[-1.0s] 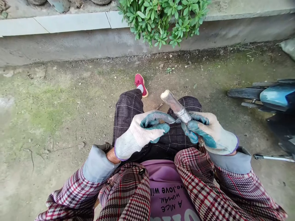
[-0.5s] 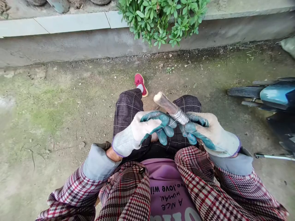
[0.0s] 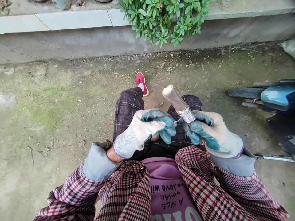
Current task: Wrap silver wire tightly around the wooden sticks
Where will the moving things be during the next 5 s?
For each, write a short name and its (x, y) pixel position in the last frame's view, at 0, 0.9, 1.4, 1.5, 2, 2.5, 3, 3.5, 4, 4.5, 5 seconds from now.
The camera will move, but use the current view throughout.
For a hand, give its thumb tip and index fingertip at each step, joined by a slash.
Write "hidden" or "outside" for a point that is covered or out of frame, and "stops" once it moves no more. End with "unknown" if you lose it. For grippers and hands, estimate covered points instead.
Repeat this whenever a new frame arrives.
wooden stick with wire coil: (184, 112) (180, 112) (181, 110) (180, 109) (174, 111) (188, 106) (183, 109) (183, 109) (184, 109) (182, 111) (180, 110)
silver wire: (178, 121) (178, 119) (177, 121) (175, 118) (172, 116) (177, 118) (175, 116) (174, 116) (175, 117) (175, 118) (177, 115)
left hand: (174, 121)/(170, 129) (171, 128)/(175, 127) (176, 129)/(172, 126) (176, 128)/(172, 125) (172, 120)/(165, 126) (172, 127)/(170, 125) (171, 127)/(176, 119) (171, 124)/(174, 116) (172, 121)/(173, 122) (174, 127)/(173, 124) (170, 124)/(169, 122)
right hand: (191, 123)/(187, 128) (179, 120)/(177, 129) (179, 120)/(178, 127) (180, 117)/(180, 125) (174, 122)/(177, 126) (183, 113)/(181, 114) (178, 118)/(181, 123) (179, 121)/(179, 120) (179, 122)/(181, 120) (179, 124)/(181, 122) (176, 123)/(180, 123)

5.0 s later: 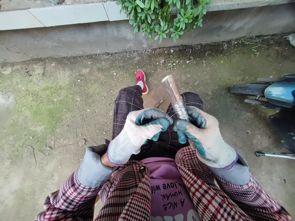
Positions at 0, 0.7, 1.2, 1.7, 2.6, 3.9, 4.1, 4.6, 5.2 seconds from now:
wooden stick with wire coil: (179, 109) (182, 107) (182, 108) (180, 108) (196, 103) (192, 109) (191, 109) (197, 109) (192, 107)
silver wire: (176, 115) (173, 119) (178, 110) (176, 110) (175, 124) (176, 125) (175, 125) (176, 124) (174, 122)
left hand: (169, 124)/(168, 122) (167, 127)/(170, 123) (164, 128)/(167, 125) (165, 128)/(165, 124) (167, 132)/(165, 132) (166, 132)/(164, 131) (166, 132)/(164, 132) (166, 132)/(165, 132) (167, 132)/(170, 128)
right hand: (175, 123)/(180, 123) (171, 123)/(179, 128) (168, 121)/(175, 122) (167, 123)/(171, 120) (167, 130)/(178, 123) (166, 130)/(178, 124) (166, 130)/(178, 124) (169, 130)/(180, 122) (172, 122)/(179, 117)

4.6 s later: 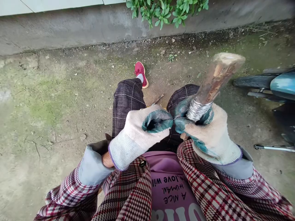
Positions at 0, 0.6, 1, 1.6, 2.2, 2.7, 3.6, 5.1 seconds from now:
wooden stick with wire coil: (203, 100) (197, 99) (201, 97) (197, 97) (200, 96) (201, 96) (204, 96) (225, 90)
silver wire: (179, 117) (176, 116) (178, 114) (172, 115) (176, 118) (175, 119) (177, 119) (180, 118)
left hand: (167, 126)/(167, 126) (169, 125)/(172, 122) (169, 123)/(172, 118) (171, 123)/(172, 117) (170, 122)/(170, 118) (171, 124)/(170, 121) (174, 124)/(173, 122) (169, 131)/(170, 131)
right hand: (172, 123)/(183, 115) (175, 115)/(182, 110) (176, 114)/(186, 110) (176, 113)/(181, 107) (176, 112)/(184, 107) unknown

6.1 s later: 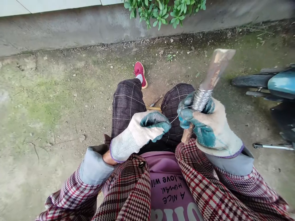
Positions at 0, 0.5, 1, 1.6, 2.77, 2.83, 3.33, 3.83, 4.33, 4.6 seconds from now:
wooden stick with wire coil: (204, 95) (193, 100) (198, 96) (189, 100) (170, 127) (165, 134) (172, 106) (169, 126) (169, 112) (174, 106)
silver wire: (176, 118) (173, 117) (173, 118) (173, 115) (163, 117) (162, 121) (167, 110) (166, 123) (166, 113) (168, 112)
left hand: (168, 125)/(166, 128) (166, 126)/(165, 127) (168, 128)/(164, 128) (166, 126)/(165, 125) (161, 118)/(158, 118) (159, 116)/(156, 117) (161, 118)/(161, 119) (161, 122)/(160, 121) (159, 118)/(161, 120) (163, 120)/(165, 121)
right hand: (177, 113)/(186, 106) (173, 120)/(176, 107) (179, 111)/(182, 104) (178, 104)/(177, 105) (174, 137)/(173, 136) (171, 142)/(173, 140) (173, 112)/(180, 115) (170, 133)/(174, 132) (174, 118)/(179, 119) (172, 114)/(176, 116)

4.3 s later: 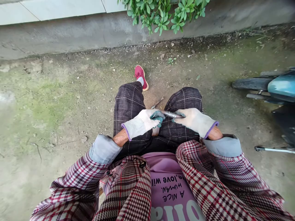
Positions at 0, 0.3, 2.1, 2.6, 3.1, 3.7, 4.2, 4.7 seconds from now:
wooden stick with wire coil: (170, 115) (175, 109) (172, 117) (178, 106) (175, 110) (173, 115) (169, 125) (179, 105)
silver wire: (167, 115) (169, 114) hidden (172, 112) (173, 118) (170, 119) (165, 124) (172, 111)
right hand: (175, 120)/(179, 122) (172, 116)/(177, 118) (178, 122)/(181, 123) (180, 114)/(183, 117) (174, 118)/(181, 121) (172, 125)/(174, 126) (175, 131)/(178, 132) (178, 112)/(185, 115)

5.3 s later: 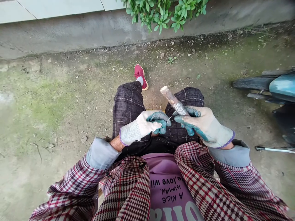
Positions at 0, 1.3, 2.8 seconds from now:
wooden stick with wire coil: (179, 108) (164, 139) (161, 106)
silver wire: (171, 116) (162, 127) (157, 104)
left hand: (169, 124)/(169, 129) (160, 118)/(160, 119) (160, 108)/(155, 109)
right hand: (175, 117)/(180, 120) (169, 143)/(174, 142) (171, 120)/(171, 118)

